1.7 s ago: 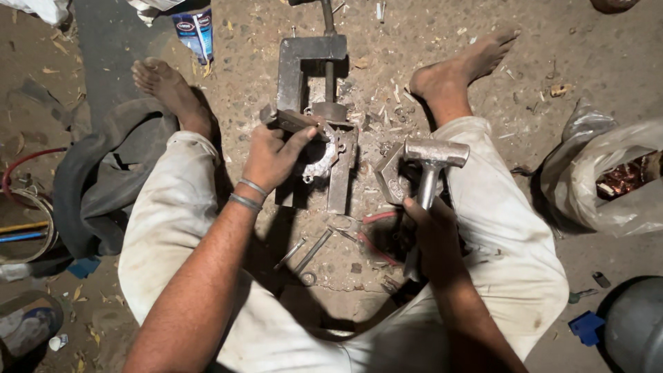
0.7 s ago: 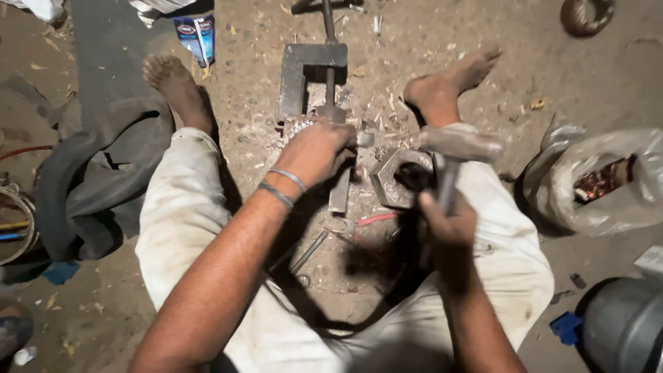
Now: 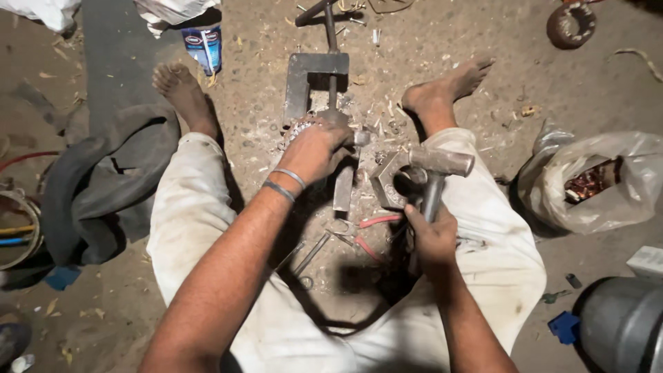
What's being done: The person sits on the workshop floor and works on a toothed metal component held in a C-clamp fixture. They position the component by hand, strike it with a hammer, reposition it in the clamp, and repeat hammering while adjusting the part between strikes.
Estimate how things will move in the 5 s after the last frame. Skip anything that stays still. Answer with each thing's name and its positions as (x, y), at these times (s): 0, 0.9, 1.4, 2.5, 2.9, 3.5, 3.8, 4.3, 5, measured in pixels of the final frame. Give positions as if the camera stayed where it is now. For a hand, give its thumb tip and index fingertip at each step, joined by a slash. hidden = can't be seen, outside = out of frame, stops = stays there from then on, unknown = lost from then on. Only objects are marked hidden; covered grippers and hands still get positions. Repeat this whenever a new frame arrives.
steel hammer: (435, 184) (416, 174) (418, 175) (433, 177) (422, 170) (424, 169) (421, 169) (609, 208) (429, 180)
flat steel chisel: (354, 138) (290, 123) (330, 137) (268, 106) (266, 148) (298, 131) (312, 135) (360, 146) (300, 104)
toothed metal stator ring: (309, 137) (324, 151) (321, 149) (321, 149) (319, 154) (322, 156) (324, 157) (320, 155) (315, 153)
left hand: (342, 149)/(345, 137) (312, 124)/(313, 123) (336, 155)/(338, 136) (278, 101)/(282, 106) (267, 136)/(279, 136) (317, 145)/(316, 135) (330, 152)/(326, 146) (353, 163)/(353, 144) (303, 121)/(304, 107)
right hand: (411, 206)/(416, 208) (399, 203)/(405, 207) (402, 203)/(405, 203) (410, 201)/(416, 206) (401, 199)/(408, 206) (402, 198)/(410, 203) (401, 200)/(407, 205) (478, 200)/(472, 197) (409, 206)/(413, 214)

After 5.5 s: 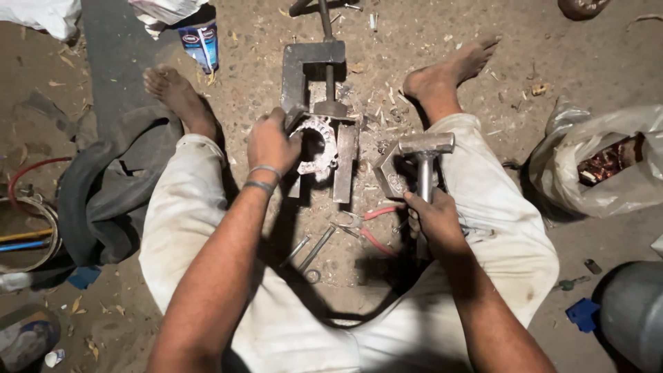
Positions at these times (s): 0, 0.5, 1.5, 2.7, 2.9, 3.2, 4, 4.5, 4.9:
steel hammer: (425, 168) (428, 165) (445, 153) (428, 156) (426, 160) (523, 130) (604, 173) (433, 165) (441, 155)
flat steel chisel: (294, 116) (283, 112) (340, 125) (309, 124) (317, 131) (348, 120) (353, 132) (318, 140) (295, 127)
left hand: (297, 135)/(285, 120) (297, 118)/(278, 116) (329, 142)/(340, 112) (331, 135)/(325, 127) (339, 136)/(329, 125) (352, 135)/(347, 124) (343, 145)/(345, 127) (330, 143)/(333, 132) (323, 132)/(319, 125)
right hand: (406, 194)/(411, 201) (409, 193)/(416, 201) (426, 181)/(431, 178) (407, 187)/(413, 196) (406, 191)/(411, 197) (466, 167)/(475, 166) (454, 180)/(457, 179) (411, 196)/(415, 200) (417, 187)/(424, 195)

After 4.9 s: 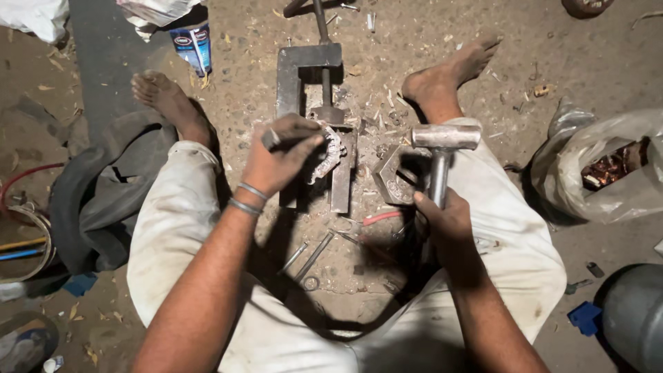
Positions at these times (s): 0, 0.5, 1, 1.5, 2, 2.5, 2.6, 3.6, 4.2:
steel hammer: (441, 163) (392, 181) (378, 188) (373, 191) (371, 189) (369, 187) (369, 186) (370, 201) (364, 124)
flat steel chisel: (290, 136) (295, 124) (337, 208) (333, 230) (329, 247) (326, 262) stops
thin metal punch: (345, 236) (345, 236) (345, 236) (345, 236) (353, 237) (361, 238) (358, 231) (314, 110) (320, 115)
left hand: (320, 141)/(316, 133) (303, 134)/(295, 131) (330, 219)/(324, 213) (310, 256)/(311, 249) (348, 244)/(347, 238) (355, 254)/(360, 239) (350, 226)/(355, 214) (318, 117)/(312, 108) (319, 122)/(316, 106)
right hand: (417, 196)/(424, 204) (382, 203)/(384, 209) (378, 209)/(386, 214) (386, 190)/(388, 184) (378, 192)/(381, 186) (377, 196)/(380, 189) (377, 196)/(380, 190) (374, 216)/(381, 216) (361, 160)/(370, 146)

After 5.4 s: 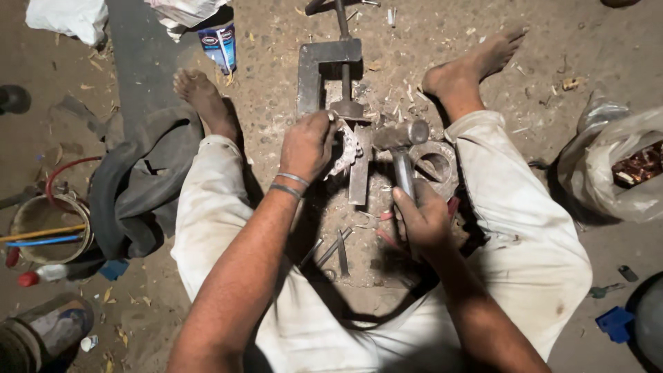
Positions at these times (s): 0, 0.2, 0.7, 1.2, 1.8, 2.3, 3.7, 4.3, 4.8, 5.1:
steel hammer: (402, 161) (393, 156) (409, 153) (390, 162) (377, 155) (395, 161) (393, 151) (391, 110) (394, 114) (393, 116)
thin metal punch: (331, 118) (323, 104) (330, 114) (346, 131) (342, 126) (338, 121) (338, 111) hidden hidden hidden
left hand: (331, 122)/(327, 114) (330, 106)/(320, 104) (338, 121)/(331, 113) (342, 139)/(343, 125) (341, 132)/(339, 120) (337, 127)/(335, 117) (341, 116)/(335, 111) (356, 115)/(352, 103) (353, 117)/(350, 108) (351, 119)/(350, 109)
right hand: (395, 192)/(392, 190) (390, 192)/(388, 187) (402, 184)/(400, 187) (384, 187)/(390, 181) (378, 187)/(388, 174) (391, 190)/(392, 182) (386, 181)/(385, 180) (397, 143)/(406, 132) (394, 152)/(402, 140) (395, 152)/(400, 149)

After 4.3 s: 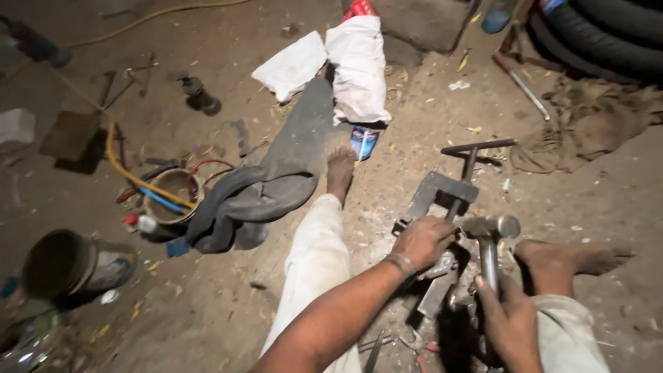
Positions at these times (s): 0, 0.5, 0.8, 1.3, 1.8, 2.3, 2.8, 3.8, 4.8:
steel hammer: (488, 252) (491, 256) (487, 258) (495, 291) (489, 291) (491, 288) (486, 291) (473, 298) (508, 267)
thin metal punch: hidden hidden hidden hidden hidden hidden hidden (437, 225) (449, 237)
left hand: (453, 240)/(454, 230) (450, 241)/(451, 233) (448, 241)/(451, 233) (447, 240)/(450, 236) (449, 237)/(451, 234) (461, 237)/(454, 231) (458, 238)/(456, 225) (442, 232)/(440, 224) (447, 244)/(449, 236)
right hand: (483, 281)/(493, 277) (479, 288)/(488, 281) (476, 289)/(480, 289) (482, 321)/(484, 318) (475, 311)/(477, 310) (472, 306)/(479, 304) unknown

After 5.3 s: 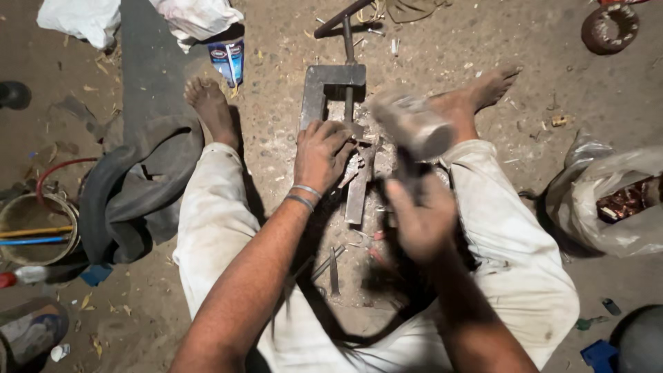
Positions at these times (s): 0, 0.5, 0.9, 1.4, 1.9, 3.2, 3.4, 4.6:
steel hammer: (410, 153) (410, 161) (407, 164) (404, 165) (405, 164) (392, 164) (404, 166) (414, 145)
thin metal punch: (344, 132) (336, 128) (330, 126) (343, 144) (335, 140) hidden hidden hidden
left hand: (351, 146)/(349, 136) (342, 135)/(334, 129) (339, 131)/(331, 123) (347, 151)/(341, 140) (344, 146)/(339, 137) (354, 151)/(356, 138) (356, 149)/(356, 137) (368, 131)/(362, 122)
right hand: (391, 185)/(398, 190) (401, 188)/(402, 198) (398, 190)/(399, 202) (396, 192)/(399, 204) (397, 192)/(401, 205) (387, 191)/(394, 187) (389, 191)/(396, 185) (402, 113)/(406, 113)

